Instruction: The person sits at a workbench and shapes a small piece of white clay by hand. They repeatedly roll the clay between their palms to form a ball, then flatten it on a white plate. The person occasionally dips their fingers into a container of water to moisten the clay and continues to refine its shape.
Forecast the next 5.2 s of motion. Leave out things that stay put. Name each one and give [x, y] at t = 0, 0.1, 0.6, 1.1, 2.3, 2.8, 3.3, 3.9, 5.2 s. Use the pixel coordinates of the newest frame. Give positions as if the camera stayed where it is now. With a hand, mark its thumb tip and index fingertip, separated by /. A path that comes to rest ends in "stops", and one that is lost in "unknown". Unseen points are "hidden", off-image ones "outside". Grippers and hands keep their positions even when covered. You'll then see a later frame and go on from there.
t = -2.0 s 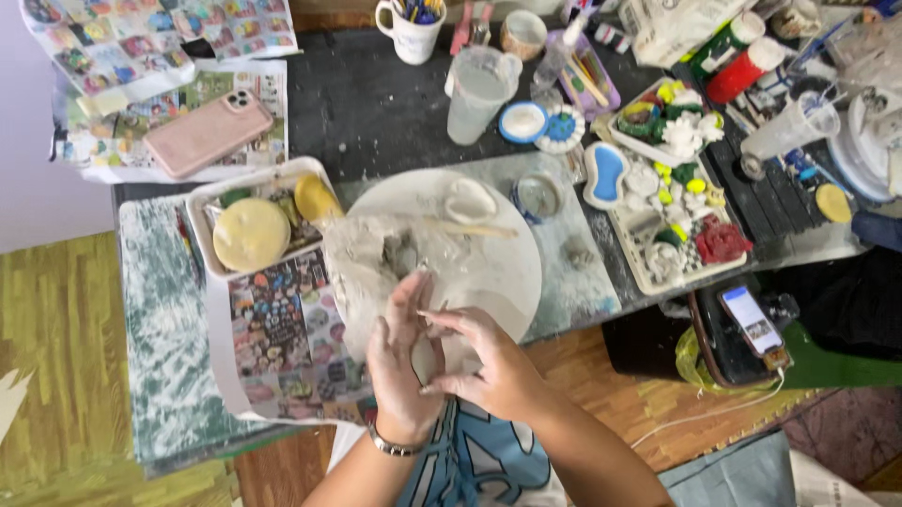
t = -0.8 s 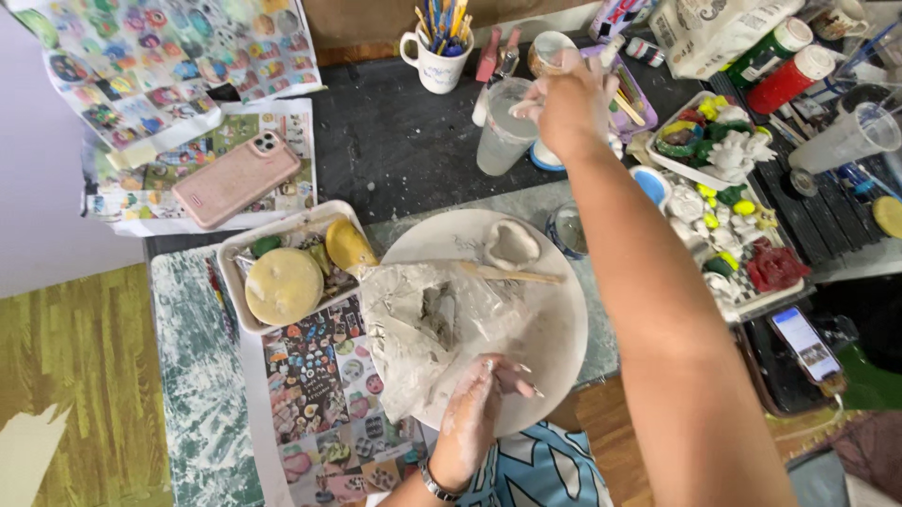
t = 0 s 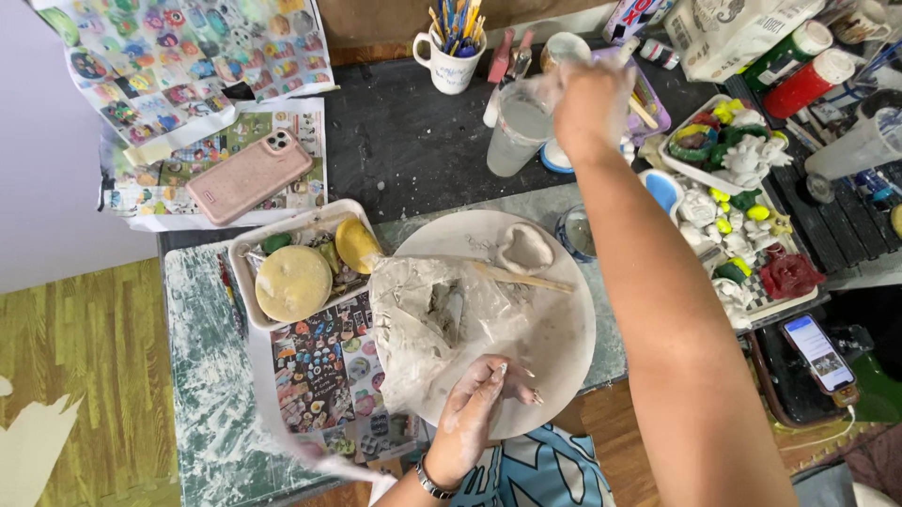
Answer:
small piece of white clay: hidden hidden hidden hidden hidden [483, 468] hidden hidden [558, 422]
left hand: [494, 374]/[515, 371] [495, 372]/[518, 371] [492, 378]/[515, 376] [418, 375]/[460, 320] outside/[468, 367] [399, 406]/[464, 320] [439, 443]/[457, 341] [422, 466]/[463, 336] [484, 467]/[511, 364]
right hand: [544, 90]/[556, 85] [535, 101]/[548, 93] [540, 103]/[550, 98] [499, 400]/[508, 393] outside/[537, 373] [702, 503]/[651, 357] [424, 487]/[471, 404] [512, 447]/[534, 314] [662, 375]/[590, 297]

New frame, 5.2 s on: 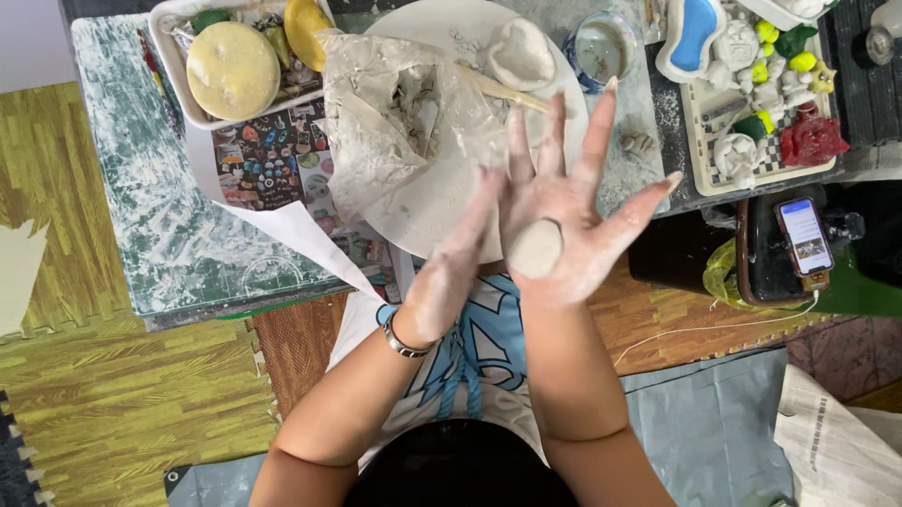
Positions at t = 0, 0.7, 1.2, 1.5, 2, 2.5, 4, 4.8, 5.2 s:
small piece of white clay: [536, 248] [523, 261] [511, 264] [474, 246] [477, 246] [461, 253] hidden hidden hidden
left hand: [448, 265]/[496, 176] [525, 289]/[528, 232] [502, 275]/[495, 251] [466, 254]/[464, 224] [467, 259]/[464, 231] [450, 252]/[453, 239] [405, 265]/[467, 176] [574, 363]/[585, 214] [585, 370]/[595, 303]
right hand: [663, 206]/[604, 107] [642, 205]/[584, 119] [629, 188]/[573, 118] [563, 203]/[503, 154] [512, 236]/[472, 186] [524, 250]/[470, 178] [469, 357]/[504, 206] [581, 362]/[590, 197] [549, 278]/[554, 171]

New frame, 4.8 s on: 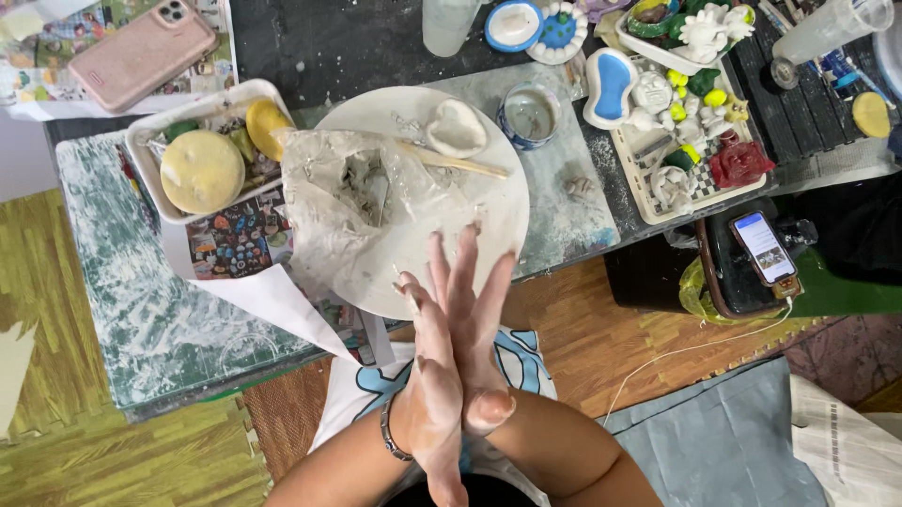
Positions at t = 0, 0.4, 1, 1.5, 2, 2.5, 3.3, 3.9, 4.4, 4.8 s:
small piece of white clay: hidden hidden [415, 394] [386, 359] [407, 326] [424, 298] stops
printed paper sheet with dark craft photo collage: [257, 270] [257, 270] [257, 270] [257, 270] [257, 270] [238, 300] [256, 303] stops
left hand: [496, 393]/[496, 262] [514, 399]/[500, 336] [269, 339]/[349, 232] [255, 359]/[279, 249] [272, 278]/[262, 202] [210, 364]/[214, 360] [223, 350]/[240, 364] [371, 368]/[370, 365] [439, 348]/[429, 291] [417, 332]/[429, 294]
right hand: [510, 393]/[504, 247] [480, 320]/[478, 227] [450, 370]/[375, 321] [383, 405]/[357, 319] [422, 290]/[414, 262] [396, 285]/[408, 217] [383, 265]/[389, 222] [489, 189]/[487, 145] [510, 203]/[508, 161] [487, 247]/[499, 219]

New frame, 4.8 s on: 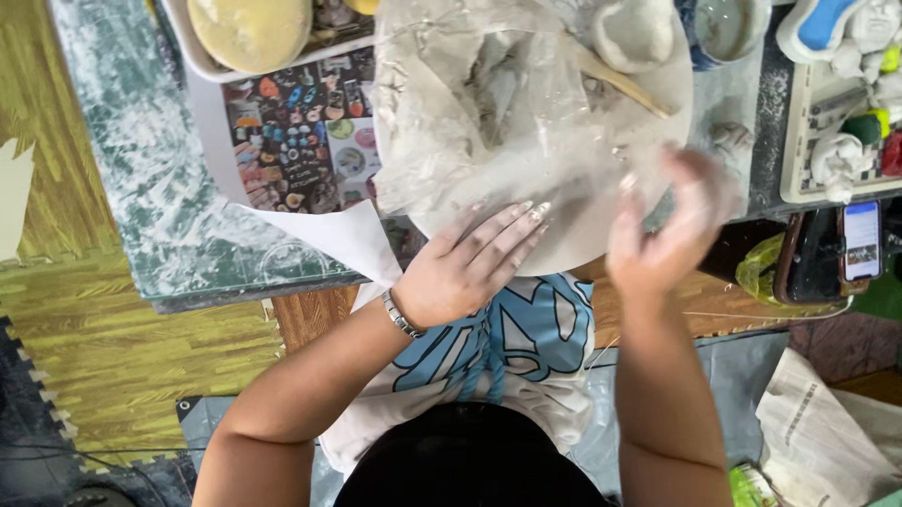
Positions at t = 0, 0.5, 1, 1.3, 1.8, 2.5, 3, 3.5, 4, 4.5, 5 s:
left hand: [503, 264]/[533, 226] [502, 252]/[537, 216] [521, 307]/[520, 244] [435, 267]/[445, 259] [437, 235]/[465, 224] [434, 236]/[464, 227] [442, 236]/[465, 246] [428, 242]/[434, 205] [421, 232]/[432, 210] [418, 246]/[457, 230] [433, 239]/[457, 229]
right hand: [632, 186]/[672, 156] [604, 250]/[610, 218] [619, 224]/[637, 177] [470, 174]/[490, 120] [446, 177]/[426, 150] [434, 236]/[429, 176] [533, 148]/[545, 101] [431, 265]/[407, 265] [420, 274]/[388, 246] [435, 276]/[400, 247] [421, 282]/[381, 256]

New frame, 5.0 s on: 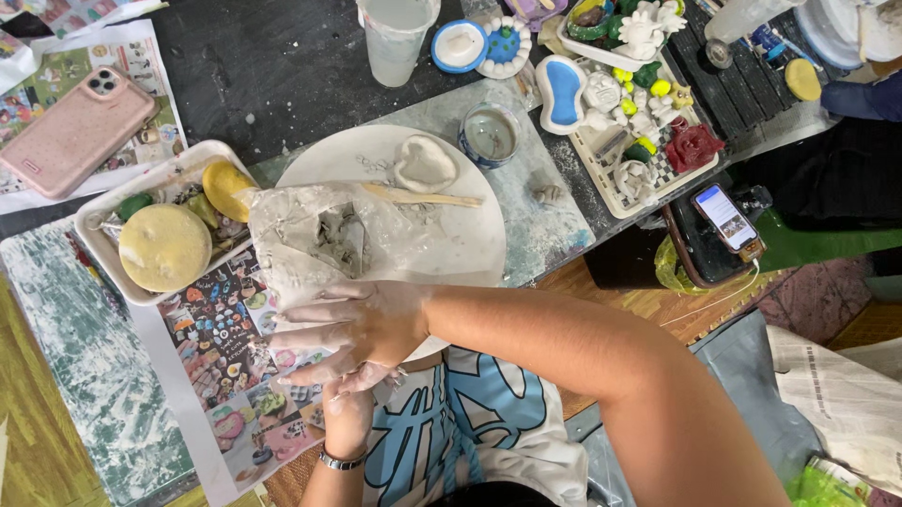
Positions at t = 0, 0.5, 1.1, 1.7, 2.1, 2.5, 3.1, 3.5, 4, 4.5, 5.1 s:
left hand: [357, 362]/[377, 346] [336, 356]/[367, 340] [329, 370]/[374, 367] [339, 360]/[353, 331] [343, 362]/[359, 333] [344, 360]/[366, 337] [348, 354]/[377, 357] [351, 359]/[378, 356] [355, 359]/[379, 359] [357, 362]/[382, 367] [346, 361]/[377, 362]
right hand: [339, 399]/[293, 392] [327, 311]/[304, 282] [335, 384]/[313, 342] [366, 415]/[312, 389] [373, 415]/[319, 383] [378, 416]/[324, 381] [388, 405]/[335, 336] [412, 370]/[390, 311] [426, 340]/[394, 312] [429, 347]/[406, 297] [429, 346]/[406, 289]

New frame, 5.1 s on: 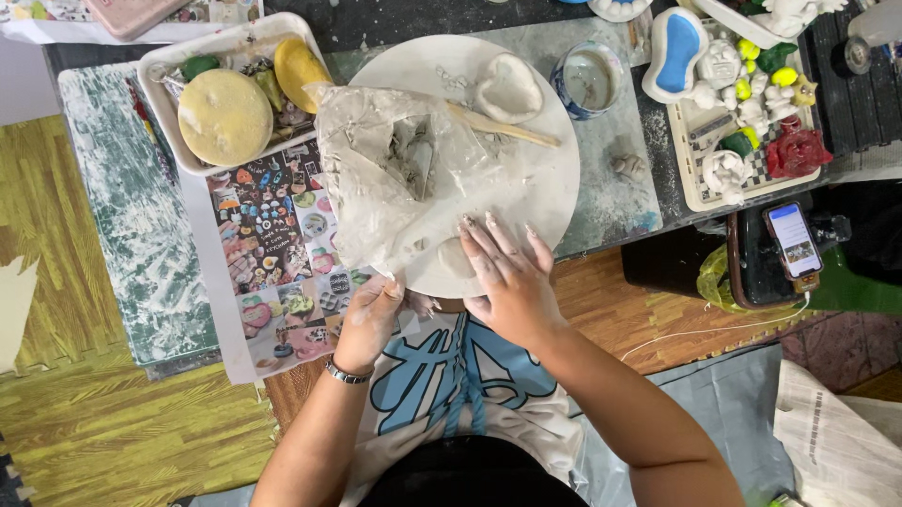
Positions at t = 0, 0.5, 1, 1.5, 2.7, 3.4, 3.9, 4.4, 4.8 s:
left hand: [391, 283]/[418, 293] [396, 284]/[423, 295] [392, 275]/[418, 284] [389, 275]/[414, 282] [383, 274]/[404, 286] [379, 269]/[405, 278] [386, 272]/[410, 284] [386, 273]/[412, 277] [391, 277]/[419, 275]
right hand: [472, 291]/[468, 227] [472, 295]/[443, 247] [466, 295]/[436, 247] [464, 290]/[434, 251] [459, 309]/[442, 259] [453, 309]/[429, 266] [454, 273]/[455, 214] [454, 274]/[444, 214] [453, 304]/[438, 253]

